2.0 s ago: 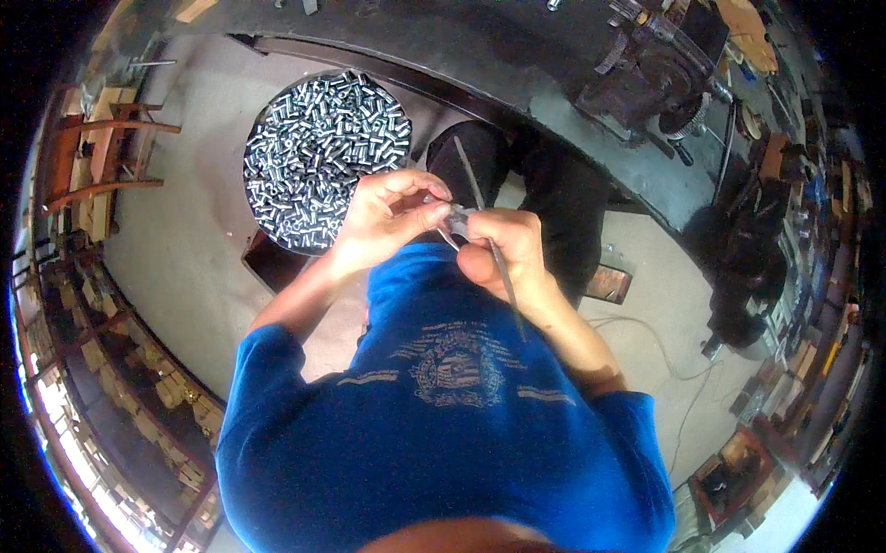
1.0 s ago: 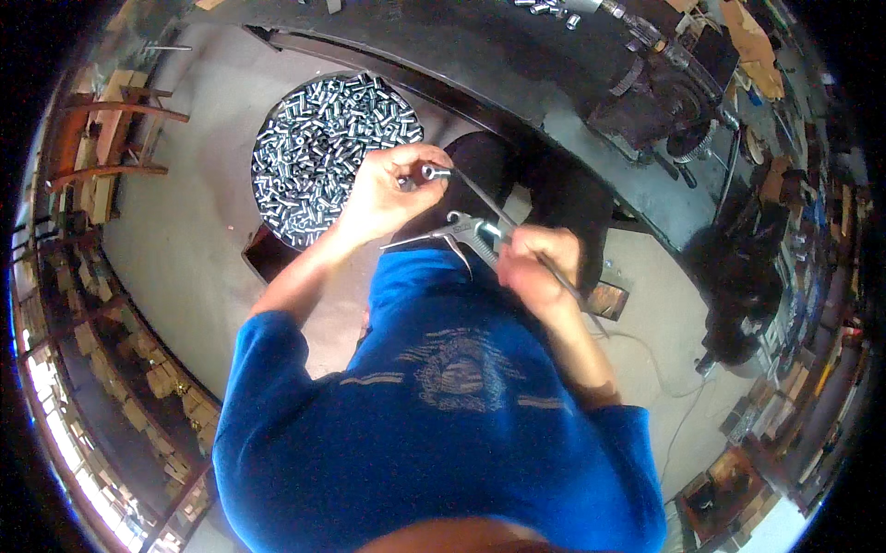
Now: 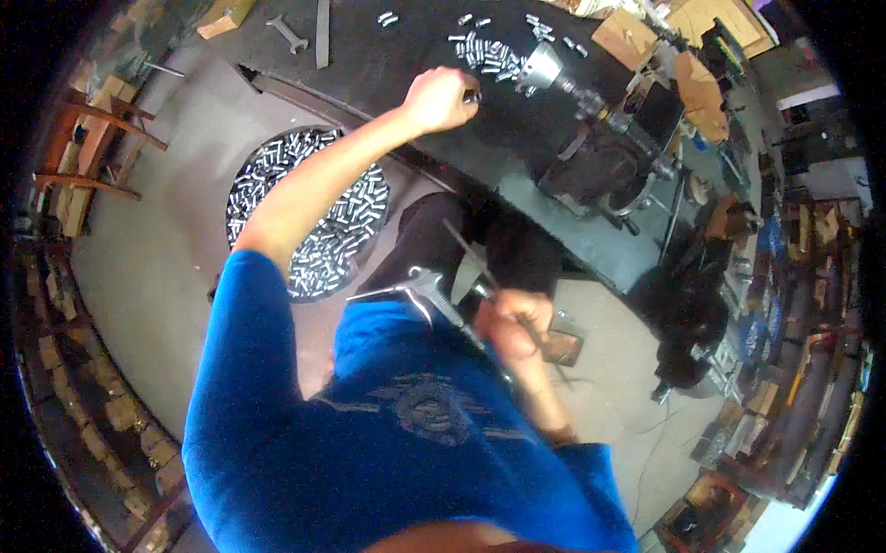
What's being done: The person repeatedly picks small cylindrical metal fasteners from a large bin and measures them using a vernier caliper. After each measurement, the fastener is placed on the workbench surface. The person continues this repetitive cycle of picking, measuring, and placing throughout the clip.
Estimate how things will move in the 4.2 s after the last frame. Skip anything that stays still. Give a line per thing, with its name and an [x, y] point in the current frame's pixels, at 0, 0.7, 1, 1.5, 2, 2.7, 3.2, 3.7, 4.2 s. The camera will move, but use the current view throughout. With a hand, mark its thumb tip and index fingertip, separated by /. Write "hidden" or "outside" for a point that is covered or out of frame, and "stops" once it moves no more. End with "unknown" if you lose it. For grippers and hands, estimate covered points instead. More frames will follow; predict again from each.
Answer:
long thin metal file: [496, 286] [484, 294] [482, 299] [474, 301] [470, 305] [460, 306] [479, 307] [484, 306] [469, 320]
small silver-tipped cylindrical tool: [485, 290] [466, 295] [464, 301] [452, 297] hidden hidden [450, 296] [450, 295] [440, 321]
small cylindrical metal fastener: hidden hidden hidden [348, 219] [409, 275] [422, 277] [398, 247] [402, 244] [392, 239]
left hand: [472, 102]/[475, 89] [330, 212]/[338, 201] [343, 213]/[341, 210] [361, 225]/[355, 224] [400, 255]/[417, 275] [420, 284]/[429, 272] [385, 230]/[411, 252] [389, 228]/[412, 249] [397, 244]/[397, 232]
right hand: [485, 309]/[510, 324] [470, 312]/[492, 326] [467, 319]/[486, 328] [463, 312]/[478, 328] [441, 318]/[473, 314] [426, 318]/[464, 314] [459, 321]/[482, 323] [464, 318]/[486, 324] [452, 347]/[485, 347]

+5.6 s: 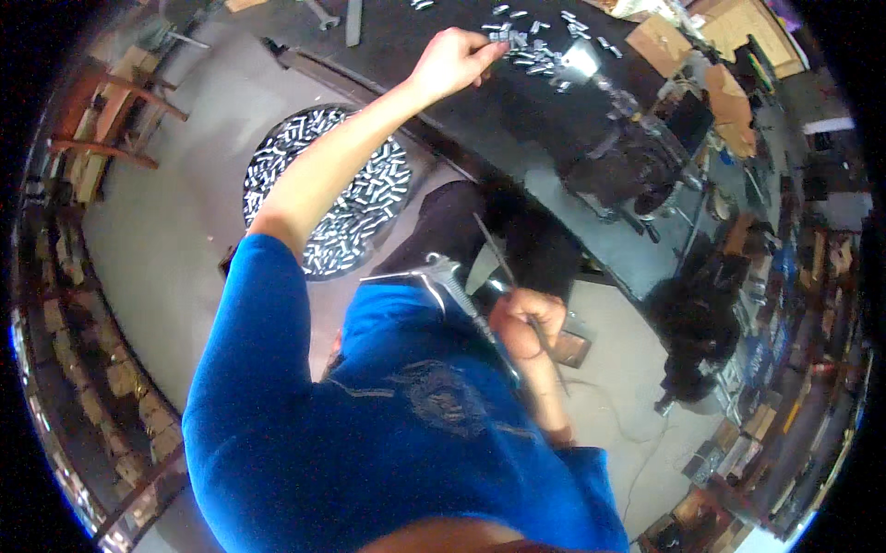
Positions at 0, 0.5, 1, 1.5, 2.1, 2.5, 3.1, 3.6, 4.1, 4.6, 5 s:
long thin metal file: [519, 293] [507, 289] [498, 293] [500, 295] [496, 295] [482, 292] [472, 293] [477, 293] [487, 283] [494, 308] [487, 288]
small silver-tipped cylindrical tool: [496, 288] [484, 287] [475, 289] [477, 290] [466, 287] hidden hidden hidden hidden [464, 305] [479, 293]
small cylindrical metal fastener: hidden hidden hidden hidden [319, 191] [423, 257] [432, 258] [445, 265] [445, 255] [418, 221] [447, 254]
left hand: [504, 52]/[490, 61] [338, 177]/[345, 171] [335, 187]/[333, 177] [332, 185]/[327, 177] [332, 198]/[328, 192] [409, 240]/[431, 251] [429, 266]/[439, 252] [440, 257]/[446, 256] [451, 266]/[454, 255] [417, 227]/[422, 212] [440, 255]/[455, 241]
right hand: [497, 305]/[518, 320] [493, 298]/[503, 321] [481, 312]/[501, 319] [483, 314]/[499, 320] [477, 306]/[494, 319] [453, 307]/[488, 306] [436, 308]/[474, 303] [439, 308]/[476, 304] [453, 290]/[482, 299] [479, 323]/[506, 336] [452, 283]/[467, 289]

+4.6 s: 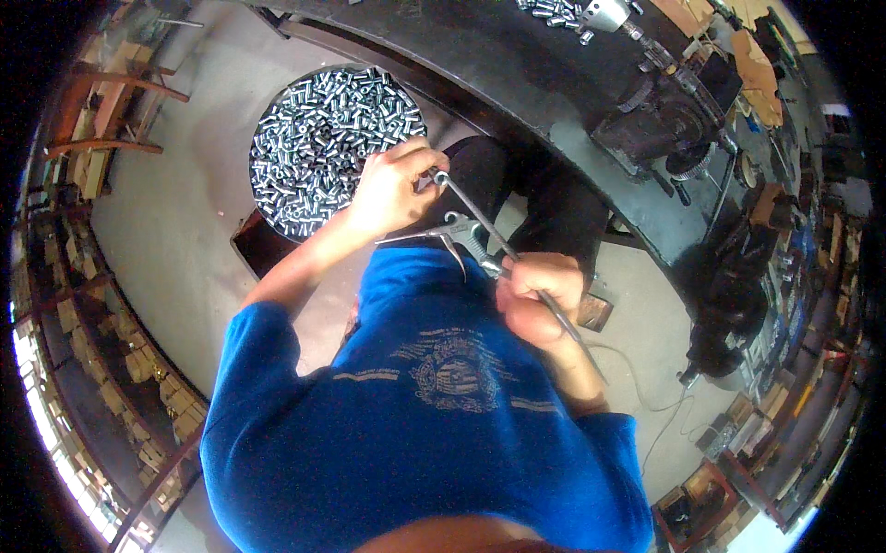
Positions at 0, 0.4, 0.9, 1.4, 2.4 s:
long thin metal file: [523, 270] [515, 248] [549, 246] [566, 227] [504, 233]
small silver-tipped cylindrical tool: [491, 267] [507, 253] [524, 238] [541, 209] hidden
small cylindrical metal fastener: [439, 177] [471, 212] [522, 32] hidden hidden
left hand: [437, 183]/[443, 168] [463, 213]/[479, 197] [524, 38]/[523, 25] [544, 74]/[544, 75] [482, 209]/[505, 216]
right hand: [507, 286]/[536, 301] [477, 242]/[493, 249] [527, 265]/[549, 278] [546, 231]/[557, 252] [471, 240]/[490, 248]

